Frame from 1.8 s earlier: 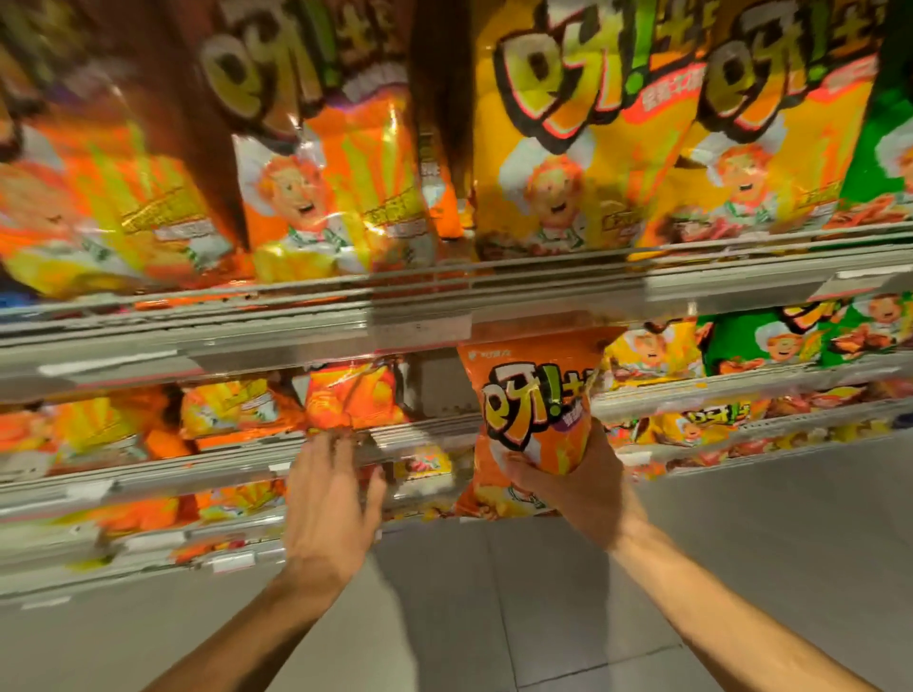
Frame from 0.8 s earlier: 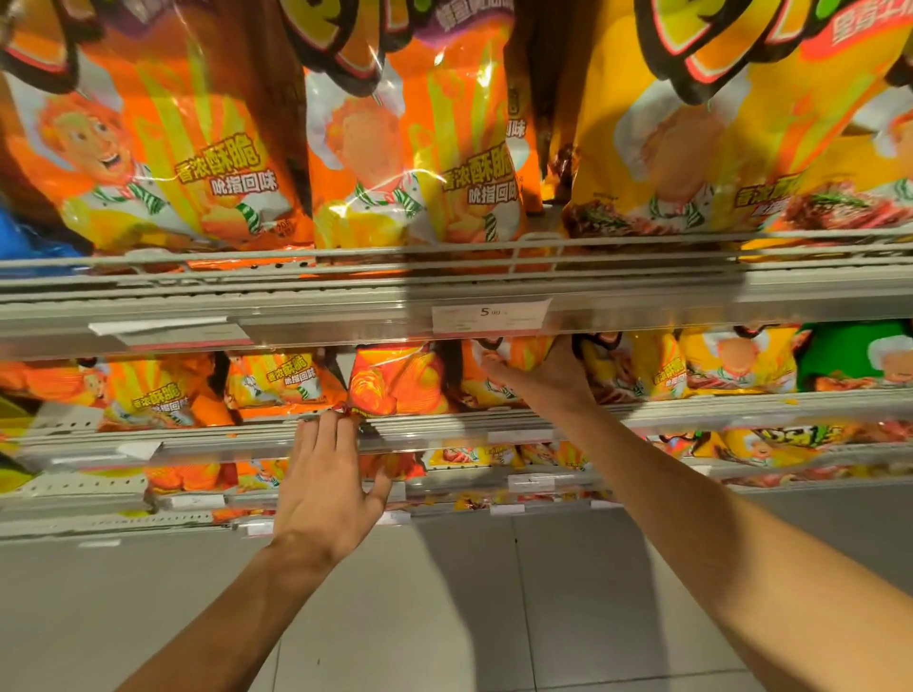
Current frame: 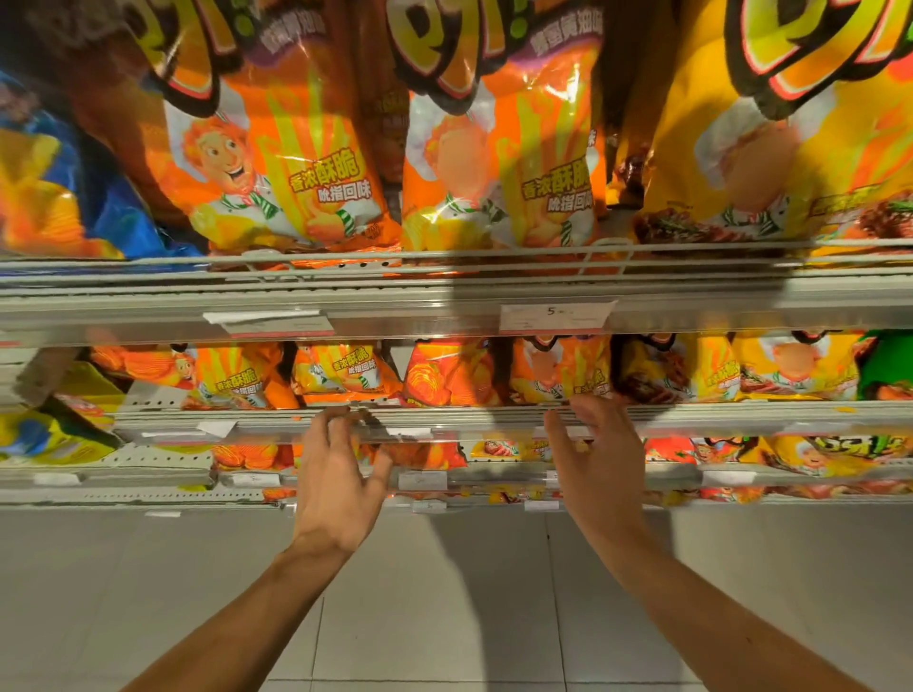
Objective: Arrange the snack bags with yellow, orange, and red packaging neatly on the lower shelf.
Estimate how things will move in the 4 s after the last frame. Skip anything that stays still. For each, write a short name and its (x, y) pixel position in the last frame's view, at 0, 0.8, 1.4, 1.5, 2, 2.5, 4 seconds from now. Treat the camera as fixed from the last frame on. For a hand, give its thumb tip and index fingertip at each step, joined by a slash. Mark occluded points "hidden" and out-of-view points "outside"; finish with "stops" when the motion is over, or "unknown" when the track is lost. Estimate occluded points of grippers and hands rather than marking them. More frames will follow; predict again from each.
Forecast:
red ridged-chip bag: (451, 374) (444, 367) (427, 364) (434, 364) (518, 401) (637, 424) (331, 373)
orange potato-stick snack bag: (345, 372) (342, 366) (328, 365) (330, 365) (397, 370) (463, 366) (442, 371)
left hand: (383, 451)/(356, 421) (354, 364)/(332, 352) (346, 355)/(322, 362) (348, 363)/(325, 367) (409, 363)/(385, 370) (484, 362)/(456, 364) (197, 450)/(186, 414)
right hand: (547, 417)/(565, 403) (407, 376)/(470, 325) (407, 359)/(461, 344) (411, 358)/(471, 339) (486, 422)/(534, 388) (593, 450)/(649, 426) (301, 355)/(368, 338)

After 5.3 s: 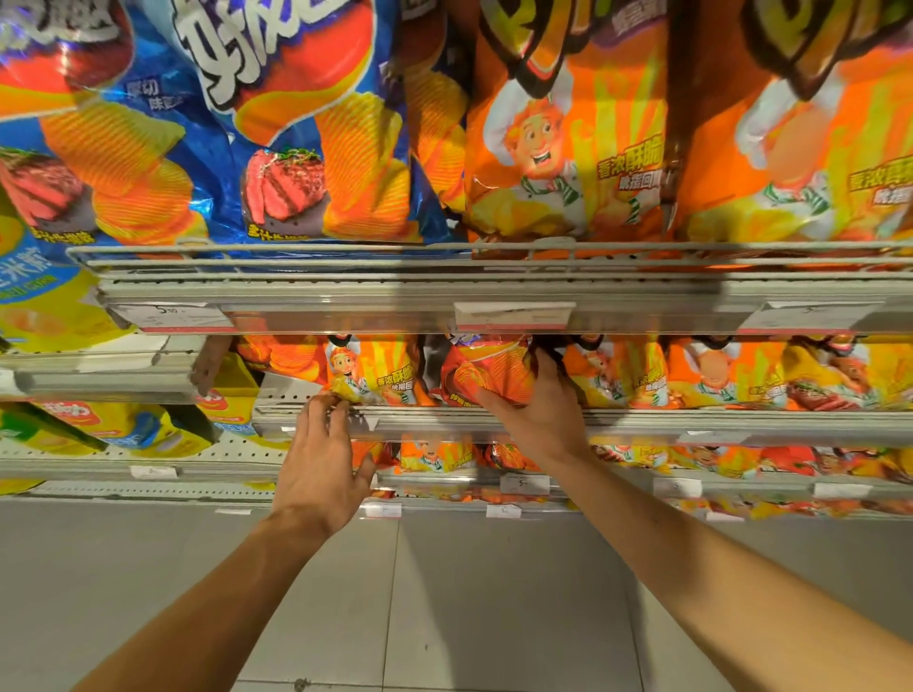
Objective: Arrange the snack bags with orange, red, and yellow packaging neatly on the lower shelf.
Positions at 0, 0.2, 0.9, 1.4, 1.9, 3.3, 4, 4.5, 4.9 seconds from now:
red ridged-chip bag: (488, 371) (491, 371) (485, 371) (488, 369) (482, 375) hidden (381, 363) stops
orange potato-stick snack bag: (371, 371) (371, 371) (370, 368) (383, 369) (327, 396) (389, 420) (488, 367) (492, 367) (493, 357)
left hand: (374, 447)/(341, 397) (374, 447)/(341, 397) (404, 369)/(350, 345) (405, 344)/(364, 367) (368, 384)/(290, 357) (434, 455)/(373, 406) (524, 357)/(480, 327) (515, 375)/(475, 344) (456, 500)/(442, 493)
right hand: (476, 385)/(533, 344) (480, 391)/(534, 349) (463, 371)/(533, 344) (473, 361)/(520, 342) (461, 372)/(511, 351) (548, 419)/(542, 444) (569, 400)/(570, 413) (582, 404)/(570, 430) (573, 486)/(571, 501)

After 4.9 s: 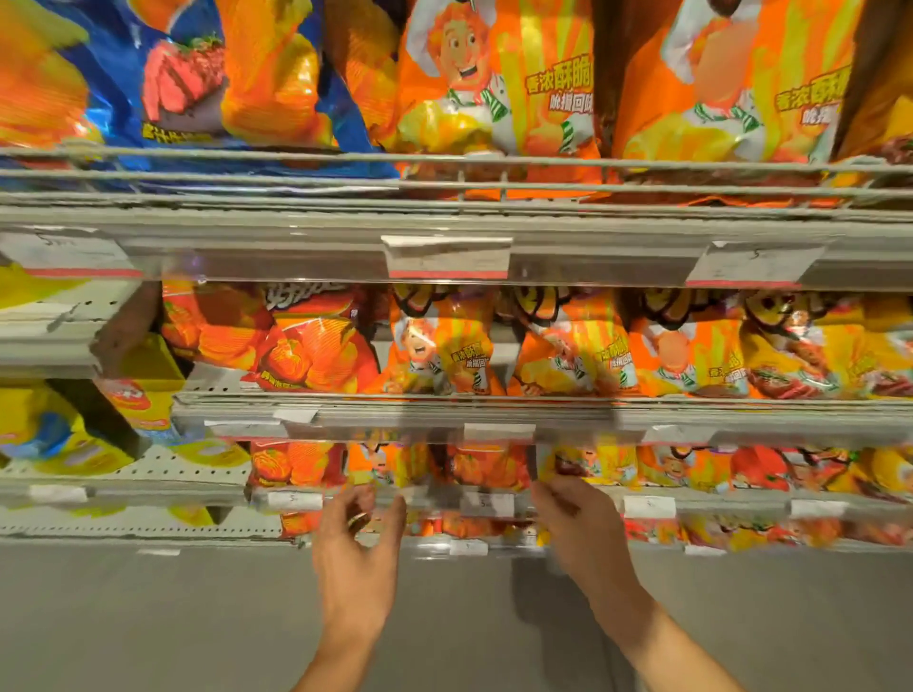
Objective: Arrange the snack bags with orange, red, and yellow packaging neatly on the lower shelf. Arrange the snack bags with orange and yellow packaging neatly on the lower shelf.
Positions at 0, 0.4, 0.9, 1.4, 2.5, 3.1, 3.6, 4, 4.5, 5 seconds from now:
orange potato-stick snack bag: (388, 464) (388, 464) (388, 464) (399, 453) (487, 446) (493, 444) (500, 449) stops
red ridged-chip bag: (488, 465) (488, 465) (488, 465) (485, 454) (594, 499) (573, 514) (430, 492) (401, 433) (393, 435) (393, 434)
left hand: (399, 500)/(382, 491) (413, 504)/(392, 506) (400, 497)/(368, 489) (423, 474)/(377, 436) (508, 464)/(461, 434) (521, 473)/(484, 444) (374, 517)/(367, 494) (379, 528)/(362, 494) (380, 527)/(366, 491) (452, 515)/(448, 502)
right hand: (531, 484)/(528, 501) (514, 496)/(526, 484) (490, 491)/(527, 446) (462, 472)/(495, 438) (568, 522)/(602, 480) (551, 548)/(580, 497) (417, 523)/(451, 472) (388, 439)/(441, 408) (373, 463)/(430, 421) (479, 512)/(489, 482)

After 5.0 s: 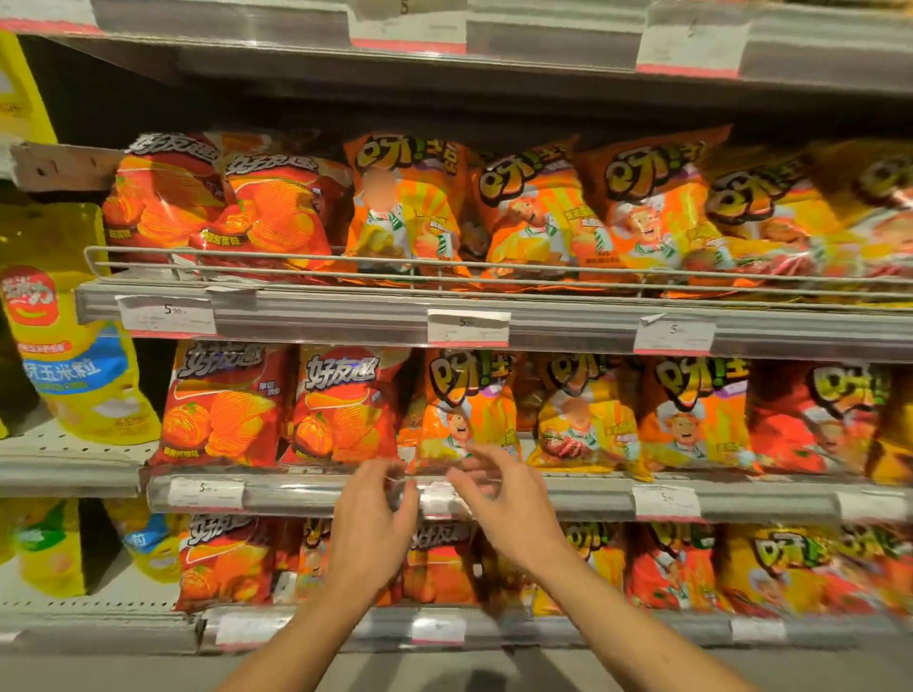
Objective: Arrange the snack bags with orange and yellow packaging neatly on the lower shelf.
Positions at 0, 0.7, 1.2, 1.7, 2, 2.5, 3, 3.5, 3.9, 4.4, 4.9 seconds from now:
yellow potato-stick snack bag: (585, 414) (585, 414) (589, 413) (594, 413) (622, 410) (715, 414) (704, 412) (682, 405) (715, 418) stops
orange potato-stick snack bag: (695, 414) (695, 414) (697, 414) (706, 414) (742, 423) (878, 484) (863, 494) (821, 483) (650, 446) (590, 412) (564, 412)
left hand: (412, 483)/(408, 467) (608, 440)/(553, 407) (628, 405)/(583, 424) (617, 407)/(584, 414) (651, 402)/(586, 391) (748, 416)/(689, 417) (754, 428)/(682, 418) (714, 442)/(641, 423) (577, 535)/(559, 479) (579, 527)/(560, 470) (582, 522)/(566, 477)
right hand: (447, 469)/(461, 443) (709, 453)/(759, 422) (678, 412)/(716, 398) (691, 405)/(730, 390) (738, 419)/(774, 393) (866, 496)/(880, 469) (854, 512)/(865, 481) (820, 501)/(820, 463) (645, 453)/(662, 418) (571, 390)/(605, 415) (550, 402)/(567, 429)

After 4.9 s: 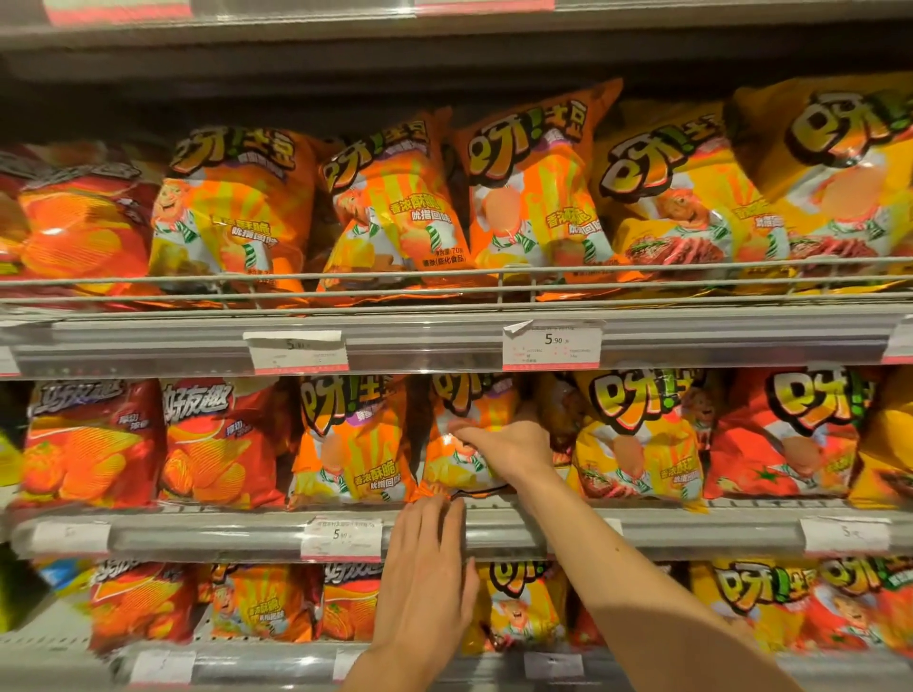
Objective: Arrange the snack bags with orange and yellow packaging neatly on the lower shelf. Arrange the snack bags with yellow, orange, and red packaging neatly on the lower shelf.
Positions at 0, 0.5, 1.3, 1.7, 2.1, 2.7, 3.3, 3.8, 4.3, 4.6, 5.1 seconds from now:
red tomato potato-stick bag: (789, 432) (789, 432) (789, 432) (803, 426) (816, 428) outside outside outside outside stops
yellow potato-stick snack bag: (887, 442) (887, 442) (887, 442) outside (911, 429) outside outside outside outside (785, 462) (776, 428)
left hand: (475, 565)/(464, 510) (491, 551)/(468, 500) (790, 491)/(763, 453) (866, 459)/(753, 427) (860, 440)/(804, 431) outside/(873, 412) outside/(896, 431) outside/(853, 433) (745, 528)/(731, 524) (599, 543)/(591, 539) (603, 522)/(591, 523)
right hand: (446, 422)/(476, 451) (462, 448)/(516, 435) (889, 487)/(895, 491) outside outside outside outside outside outside (772, 465)/(809, 447) (758, 413)/(806, 414)

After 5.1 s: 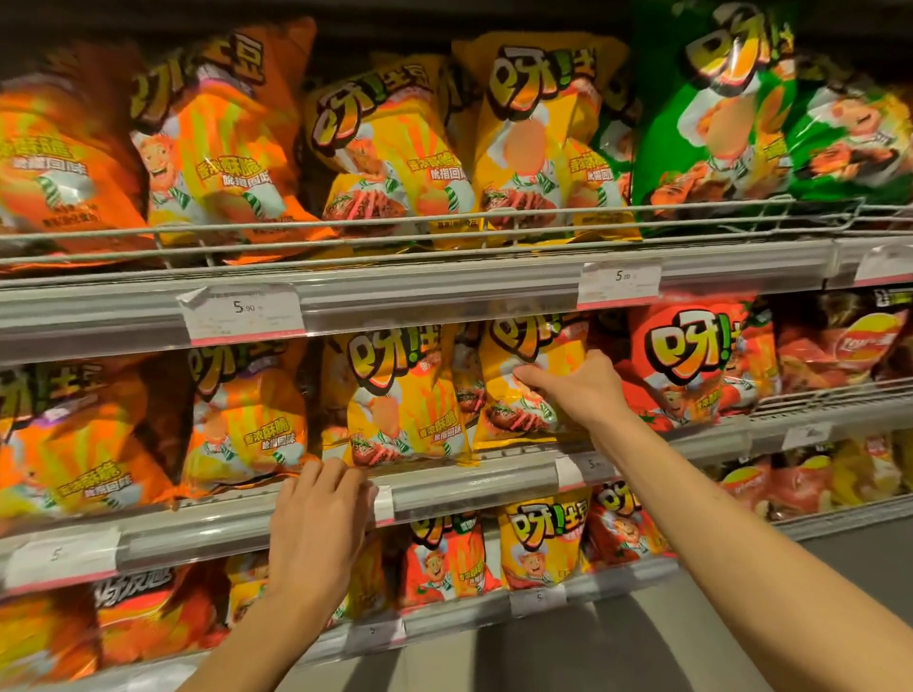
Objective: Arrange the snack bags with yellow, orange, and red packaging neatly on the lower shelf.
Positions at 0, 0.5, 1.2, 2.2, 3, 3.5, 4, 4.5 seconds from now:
red tomato potato-stick bag: (447, 558) (447, 558) (447, 558) (452, 544) (507, 534) (560, 527) (554, 531) (554, 531)
yellow potato-stick snack bag: (544, 539) (544, 539) (544, 539) (536, 531) (640, 575) (686, 622) (624, 636) (468, 569)
left hand: (370, 490)/(359, 493) (369, 493)/(356, 494) (435, 603)/(423, 601) (466, 559)/(446, 565) (519, 547)/(483, 526) (580, 551)/(558, 530) (526, 569)/(494, 544) (327, 677)/(319, 655)
right hand: (514, 367)/(566, 363) (513, 395)/(548, 380) (575, 579)/(595, 558) (519, 563)/(542, 524) (609, 606)/(634, 572) (657, 651)/(676, 612) (594, 676)/(617, 631) (437, 607)/(470, 568)

